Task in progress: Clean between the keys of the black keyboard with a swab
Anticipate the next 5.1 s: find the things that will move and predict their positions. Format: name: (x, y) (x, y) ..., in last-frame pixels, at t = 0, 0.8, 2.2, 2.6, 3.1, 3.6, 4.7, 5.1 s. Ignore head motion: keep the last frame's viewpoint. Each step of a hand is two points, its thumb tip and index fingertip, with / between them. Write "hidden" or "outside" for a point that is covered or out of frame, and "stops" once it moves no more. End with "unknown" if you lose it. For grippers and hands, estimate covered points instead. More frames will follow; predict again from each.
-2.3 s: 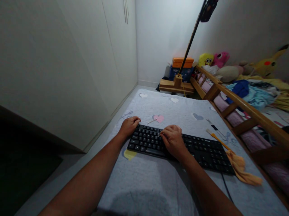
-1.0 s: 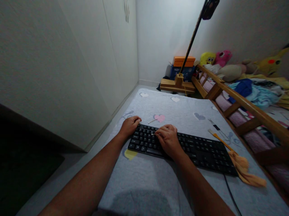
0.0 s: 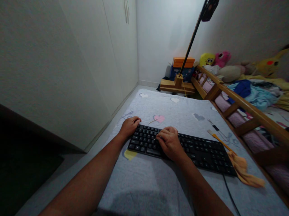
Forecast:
cotton swab: (155, 139) (152, 137) (152, 133) (152, 131) (149, 132) (152, 132) (148, 137) (149, 133)
right hand: (157, 137)/(156, 140) (154, 136)/(152, 138) (153, 134)/(152, 137) (153, 132)/(152, 135) (150, 132)/(148, 135) (154, 132)/(152, 136) (150, 136)/(148, 139) (150, 134)/(148, 136)

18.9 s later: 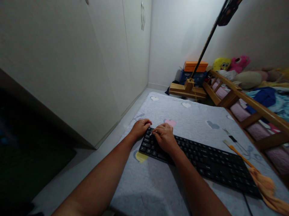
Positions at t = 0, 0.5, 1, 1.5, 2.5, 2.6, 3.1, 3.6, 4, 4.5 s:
cotton swab: (152, 133) (151, 135) (152, 133) (149, 132) (147, 135) (147, 134) (151, 136) (149, 135) (145, 135) (144, 139)
right hand: (153, 133)/(151, 135) (151, 136)/(150, 139) (153, 133)/(151, 135) (151, 133)/(148, 135) (147, 136)/(146, 138) (148, 135)/(146, 138) (153, 136)/(151, 139) (150, 136)/(148, 138) (147, 136)/(145, 138) (145, 139)/(144, 142)

